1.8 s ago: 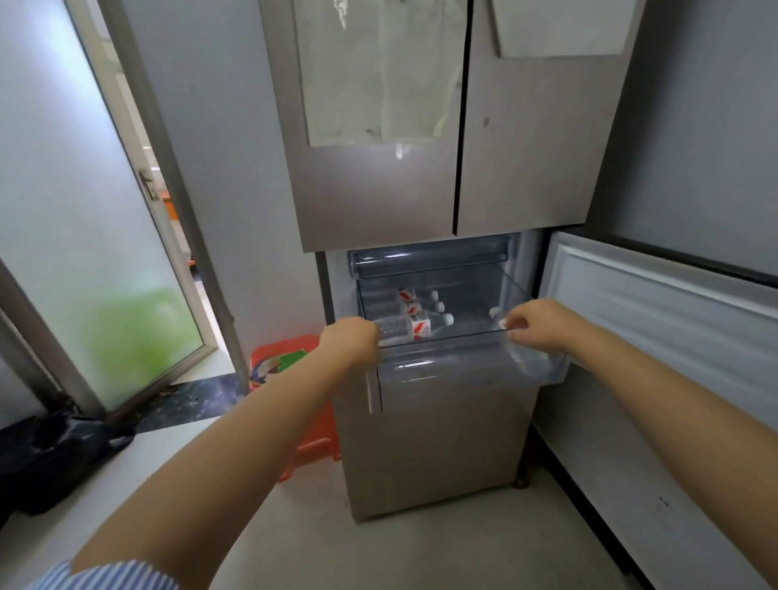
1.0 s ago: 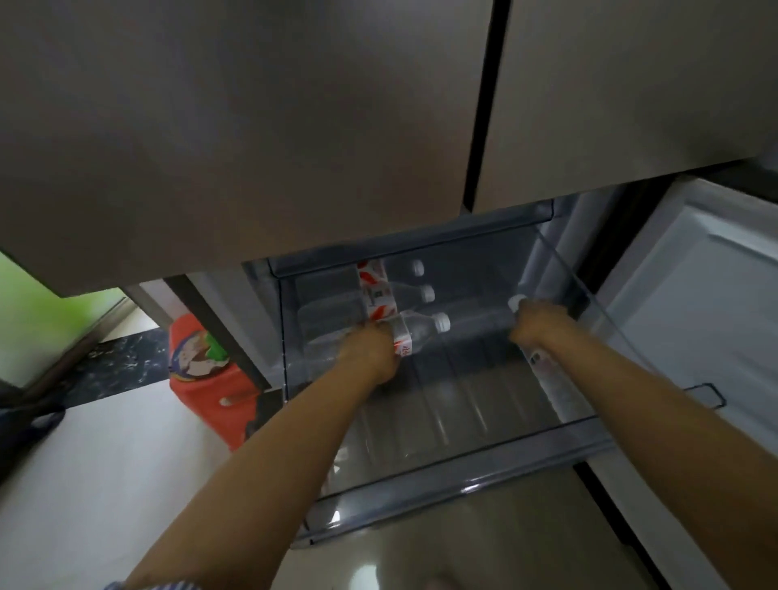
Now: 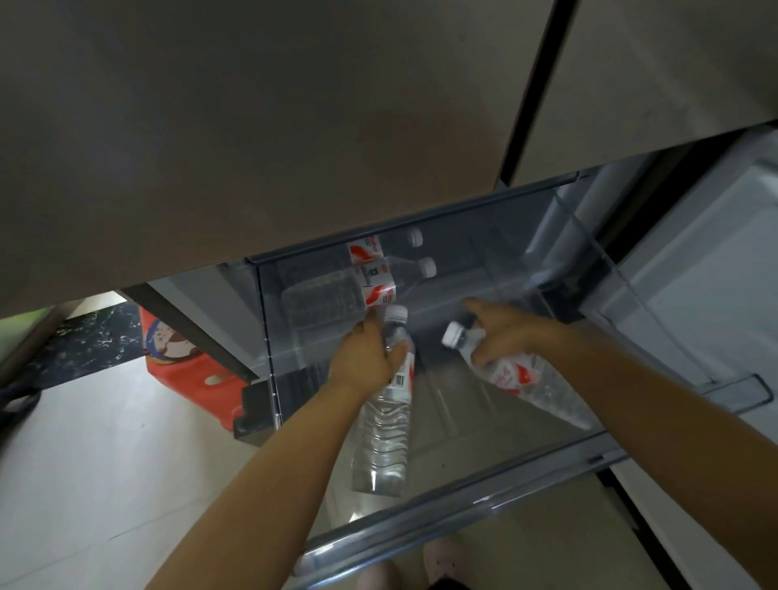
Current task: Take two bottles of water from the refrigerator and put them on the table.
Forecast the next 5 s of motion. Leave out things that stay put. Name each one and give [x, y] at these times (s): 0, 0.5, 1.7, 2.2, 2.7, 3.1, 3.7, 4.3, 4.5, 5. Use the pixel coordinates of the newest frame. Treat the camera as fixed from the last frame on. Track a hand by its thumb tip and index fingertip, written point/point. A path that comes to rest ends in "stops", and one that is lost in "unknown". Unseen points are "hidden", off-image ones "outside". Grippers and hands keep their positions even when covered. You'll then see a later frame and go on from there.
clear water bottle with red label: [387, 401] [366, 423] [349, 434] [328, 412] outside hidden hidden hidden hidden hidden
clear water bottle with red label: [520, 377] [519, 381] [523, 387] [445, 393] outside hidden hidden hidden hidden hidden
left hand: [404, 341]/[378, 306] [382, 346]/[367, 340] [335, 385]/[322, 371] [318, 410]/[294, 381] unknown
right hand: [473, 364]/[457, 307] [453, 353]/[450, 314] [472, 383]/[468, 373] [427, 388]/[438, 350] unknown

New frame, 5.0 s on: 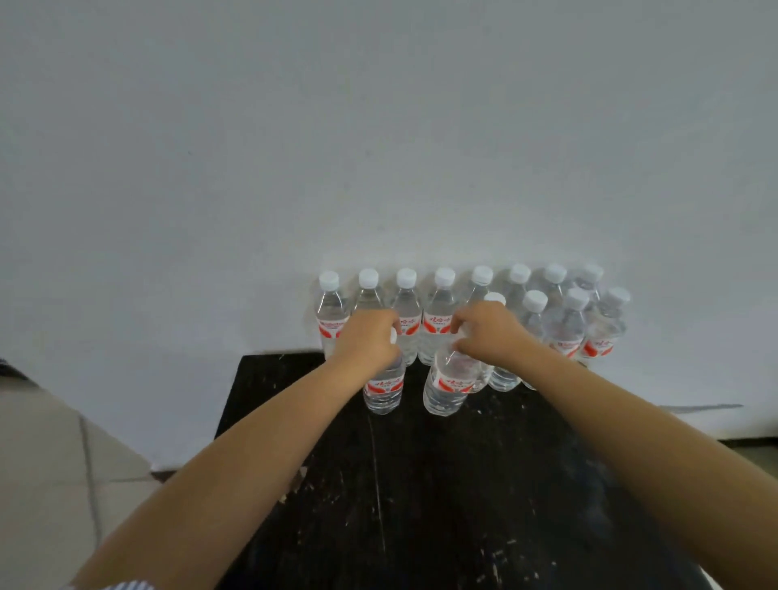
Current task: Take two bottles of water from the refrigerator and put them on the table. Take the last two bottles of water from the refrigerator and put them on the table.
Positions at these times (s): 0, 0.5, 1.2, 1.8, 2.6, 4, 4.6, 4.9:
clear water bottle with red label: [384, 378] [409, 369] [402, 356] [402, 356] hidden hidden hidden hidden
clear water bottle with red label: [451, 377] [447, 358] [438, 352] [438, 352] hidden hidden hidden hidden
left hand: [397, 351]/[397, 328] [418, 310]/[423, 298] [389, 303]/[384, 303] [669, 493]/[627, 456] unknown
right hand: [454, 339]/[449, 325] [444, 307]/[436, 298] [477, 302]/[468, 291] outside unknown

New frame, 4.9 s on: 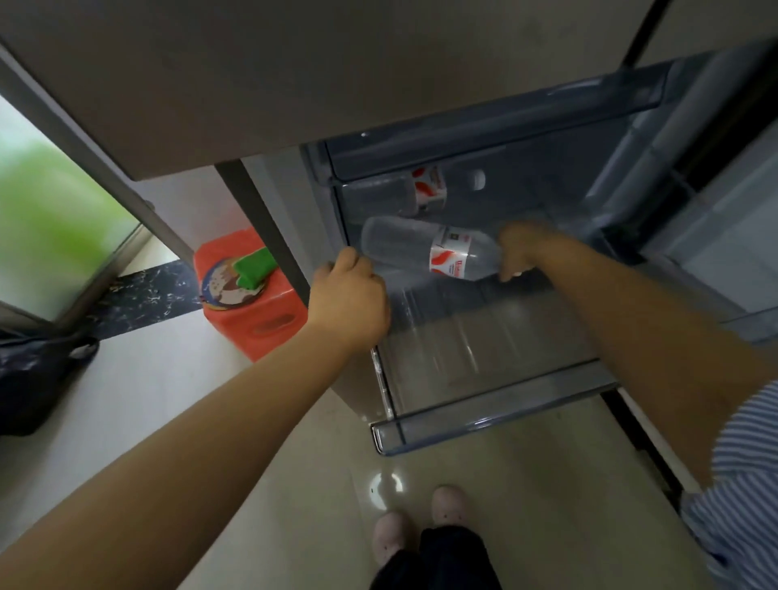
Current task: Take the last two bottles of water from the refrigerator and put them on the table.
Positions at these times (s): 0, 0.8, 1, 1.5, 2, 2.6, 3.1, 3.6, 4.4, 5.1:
clear water bottle with red label: [435, 249] [481, 276] [499, 287] [511, 321] [524, 359] [479, 356] [340, 513] hidden hidden hidden
clear water bottle with red label: [411, 191] [418, 194] [434, 214] [442, 275] [473, 284] [409, 324] outside hidden hidden hidden
left hand: [382, 286]/[369, 281] [415, 220]/[411, 169] [433, 249]/[418, 210] [495, 252]/[467, 204] [524, 240]/[510, 220] [418, 269]/[389, 255] outside unknown
right hand: [507, 279]/[514, 274] [561, 297]/[550, 277] [589, 304]/[575, 290] unknown

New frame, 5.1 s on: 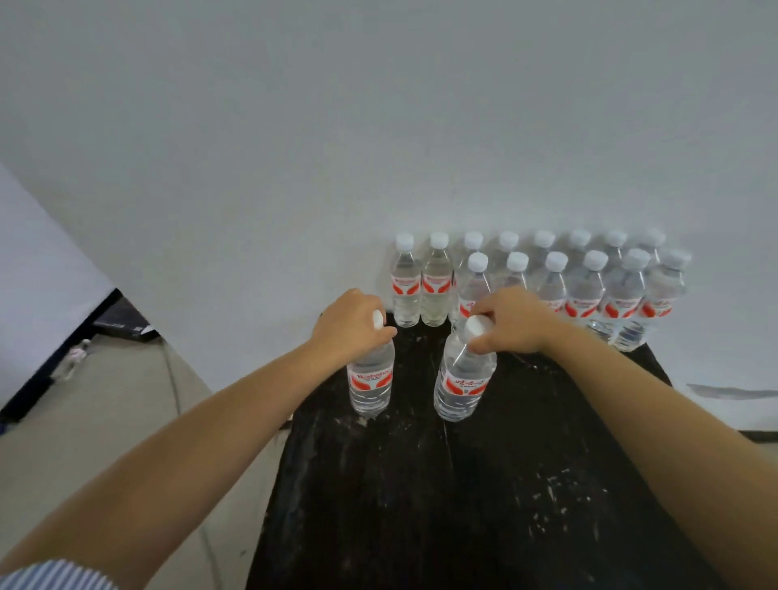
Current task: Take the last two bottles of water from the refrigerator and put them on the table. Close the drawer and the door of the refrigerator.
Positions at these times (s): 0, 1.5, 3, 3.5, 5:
clear water bottle with red label: [464, 372] [441, 293] hidden hidden hidden
clear water bottle with red label: [371, 371] [410, 298] hidden hidden hidden
left hand: [396, 323]/[383, 317] [396, 281]/[402, 255] unknown
right hand: [459, 342]/[465, 324] [462, 257]/[461, 255] unknown

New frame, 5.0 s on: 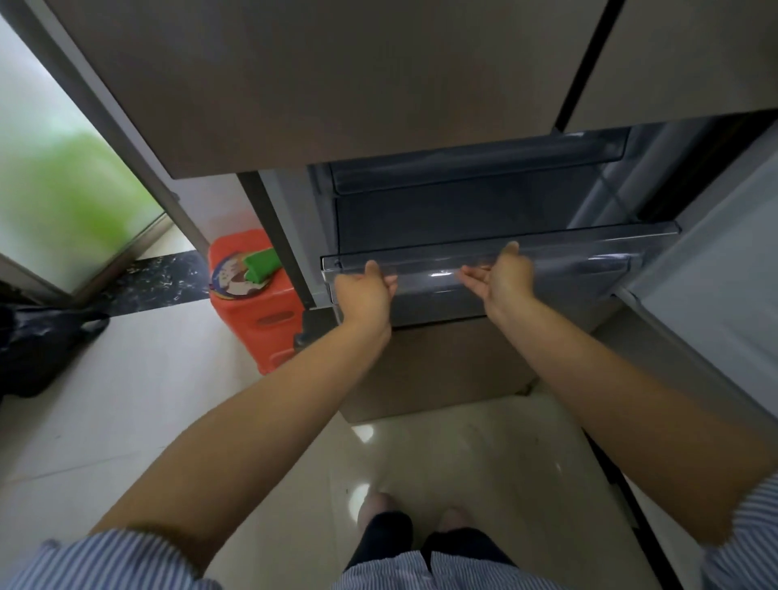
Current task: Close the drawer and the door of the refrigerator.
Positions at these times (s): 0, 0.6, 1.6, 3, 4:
clear plastic refrigerator drawer: [486, 243] [469, 217] [434, 214] [434, 214] hidden
lower refrigerator door with white lining: [723, 292] [723, 292] outside [552, 427] [504, 255]
left hand: [371, 266]/[374, 274] [367, 224]/[377, 220] outside outside [253, 263]/[193, 122]
right hand: [505, 246]/[493, 256] [453, 200]/[448, 197] outside outside [398, 253]/[375, 115]

